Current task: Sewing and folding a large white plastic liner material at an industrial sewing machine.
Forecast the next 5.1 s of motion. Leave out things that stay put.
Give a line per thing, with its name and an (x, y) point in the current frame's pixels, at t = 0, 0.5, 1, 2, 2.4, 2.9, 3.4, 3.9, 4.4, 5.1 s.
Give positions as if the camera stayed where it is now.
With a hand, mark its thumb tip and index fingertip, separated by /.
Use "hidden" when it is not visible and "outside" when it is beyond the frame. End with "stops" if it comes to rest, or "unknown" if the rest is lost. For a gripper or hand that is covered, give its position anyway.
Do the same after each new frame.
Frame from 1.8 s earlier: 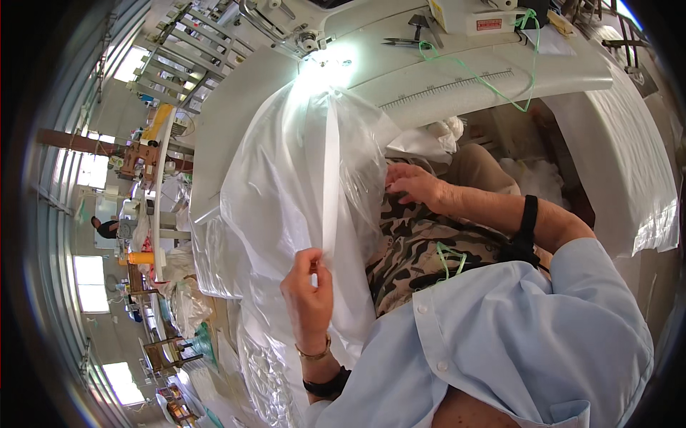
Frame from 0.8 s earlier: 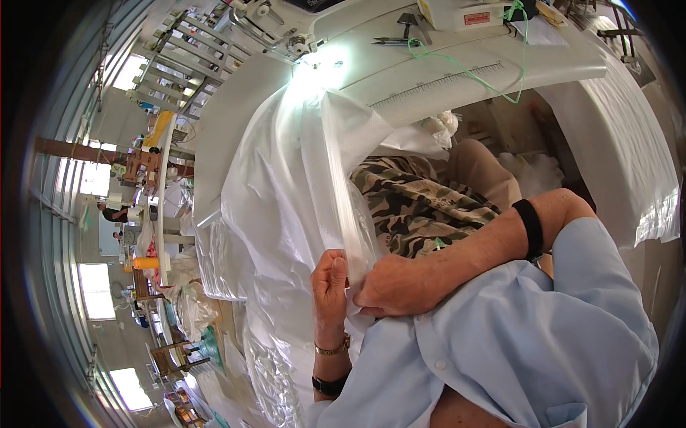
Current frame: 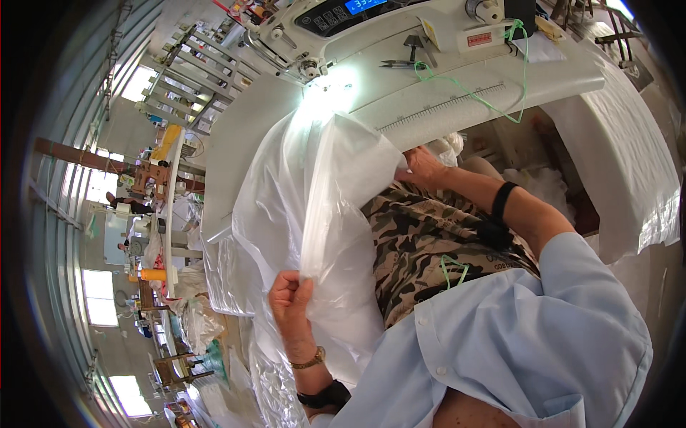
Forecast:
large white plastic liner: (303, 209) (307, 221) (307, 225) (295, 226) (306, 246) (313, 243) (309, 243) (309, 241) (308, 239) (310, 229)
left hand: (308, 281)/(303, 280) (335, 274)/(328, 278) (351, 279)/(348, 281) (342, 290)/(344, 287) (356, 286)/(357, 283) (354, 282)/(345, 266) (342, 274)/(335, 265) (352, 277)/(339, 253) (328, 272)/(327, 256) (333, 282)/(331, 267)
right hand: (395, 172)/(395, 158) (390, 294)/(404, 287) (374, 328)/(376, 318) (352, 270)/(351, 262) (346, 202)/(336, 201) (356, 253)/(343, 247) (356, 242)/(351, 237) (349, 240)/(346, 230) (344, 183)/(339, 164) (339, 136)/(335, 116)

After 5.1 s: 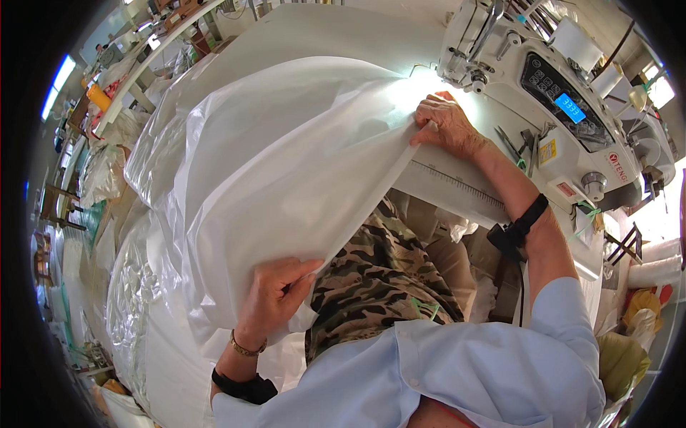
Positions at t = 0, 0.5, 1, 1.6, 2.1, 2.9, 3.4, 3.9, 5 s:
large white plastic liner: (284, 182) (286, 188) (291, 182) (292, 170) (291, 151) (268, 169) stops
left hand: (309, 281)/(317, 265) (340, 300)/(355, 281) (343, 294)/(357, 276) (368, 249)/(373, 243) (407, 166)/(400, 169) (508, 349)/(524, 331) outside (518, 388)/(522, 381) (530, 377)/(536, 371)
right hand: (413, 143)/(427, 125) (412, 125)/(430, 108) (414, 144)/(431, 123) (413, 138)/(430, 120) (414, 134)/(425, 124) (431, 130)/(430, 123) (454, 158)/(453, 140) (493, 198)/(492, 182) (490, 199)/(488, 182)

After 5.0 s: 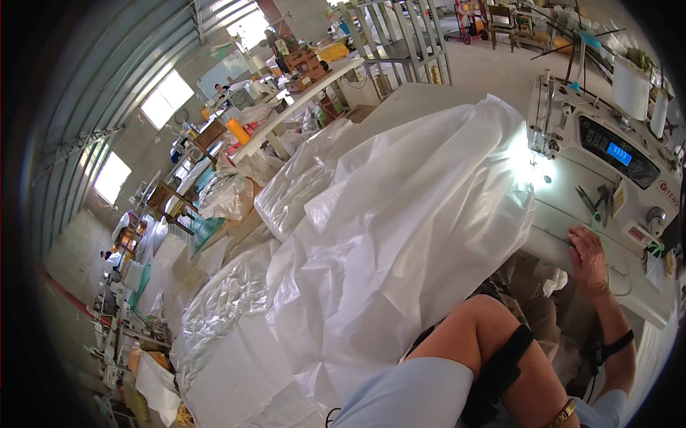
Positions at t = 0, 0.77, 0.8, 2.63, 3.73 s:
large white plastic liner: (391, 230) (391, 230) (391, 230) (429, 225) (425, 224)
right hand: (574, 251)/(573, 236) (578, 262)/(577, 248) (575, 260)/(575, 246) (484, 295)/(478, 293) (482, 324)/(478, 318)

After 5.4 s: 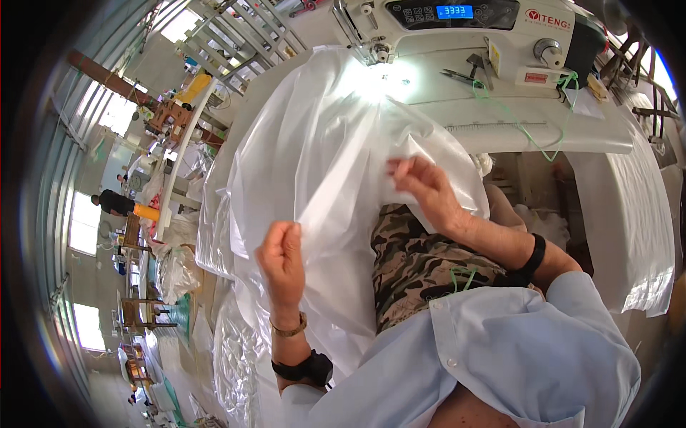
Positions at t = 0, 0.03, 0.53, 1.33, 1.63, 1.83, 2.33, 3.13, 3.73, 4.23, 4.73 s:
large white plastic liner: (311, 187) (312, 189) (314, 189) (335, 205) (333, 201) (333, 201) (335, 201) (324, 202) (306, 210) (308, 207) (296, 144)
left hand: (293, 222)/(295, 235) (289, 222)/(292, 234) (291, 217)/(293, 232) (392, 279)/(392, 276) (385, 267)/(386, 270) (386, 260)/(383, 271) (373, 260)/(379, 259) (376, 257)/(382, 243) (394, 250)/(399, 240) (376, 249)/(377, 255) (312, 202)/(311, 193)
right hand: (396, 168)/(393, 162) (400, 164)/(398, 153) (397, 194)/(402, 204) (403, 301)/(409, 289) (395, 309)/(400, 301) (400, 318)/(406, 308) (400, 327)/(402, 317) (483, 183)/(490, 173) (411, 266)/(417, 260) (400, 294)/(392, 284) (264, 224)/(257, 214)

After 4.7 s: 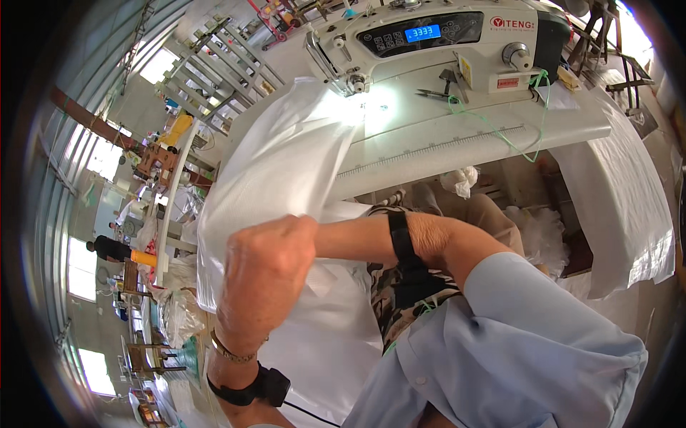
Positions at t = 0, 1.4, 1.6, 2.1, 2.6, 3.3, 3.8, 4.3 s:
large white plastic liner: (284, 182) (290, 259) (288, 260) (287, 256) (294, 236) (291, 208) (287, 197) (283, 210)
left hand: (306, 239)/(305, 231) (374, 270)/(370, 263) (363, 270)/(362, 263) (373, 267)/(376, 257) (365, 275)/(367, 263) (376, 249)/(375, 252) (375, 172)/(371, 175) (374, 136)/(364, 129)
right hand: (262, 261)/(254, 252) (385, 245)/(381, 236) (374, 241)/(374, 229) (378, 224)/(377, 204) (370, 173)/(362, 150) (366, 161)/(370, 129) (371, 160)/(368, 126) (382, 132)/(371, 123)

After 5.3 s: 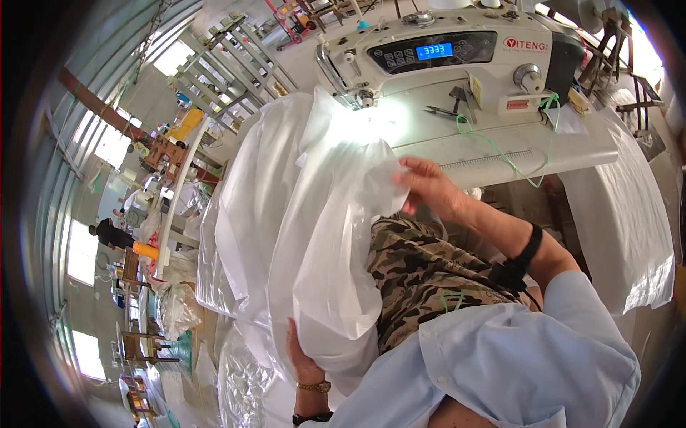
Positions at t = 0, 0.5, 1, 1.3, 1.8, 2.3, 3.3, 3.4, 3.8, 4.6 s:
large white plastic liner: (300, 219) (317, 223) (307, 225) (300, 215) (301, 215) (304, 216) (320, 221) (321, 221) (317, 229) (315, 229)
left hand: (291, 324)/(303, 311) (337, 301)/(326, 298) (353, 275)/(352, 276) (312, 237)/(323, 244) (314, 240)/(321, 254) (326, 246)/(331, 258) (380, 270)/(383, 277) (382, 269)/(383, 279) (373, 269)/(378, 275) (389, 266)/(389, 243)
right hand: (394, 182)/(391, 184) (419, 263)/(413, 263) (387, 258)/(386, 249) (397, 160)/(393, 166) (397, 170)/(395, 172) (402, 196)/(402, 206) (393, 324)/(405, 310) (396, 336)/(405, 320) (391, 268)/(391, 279) (437, 215)/(441, 213)

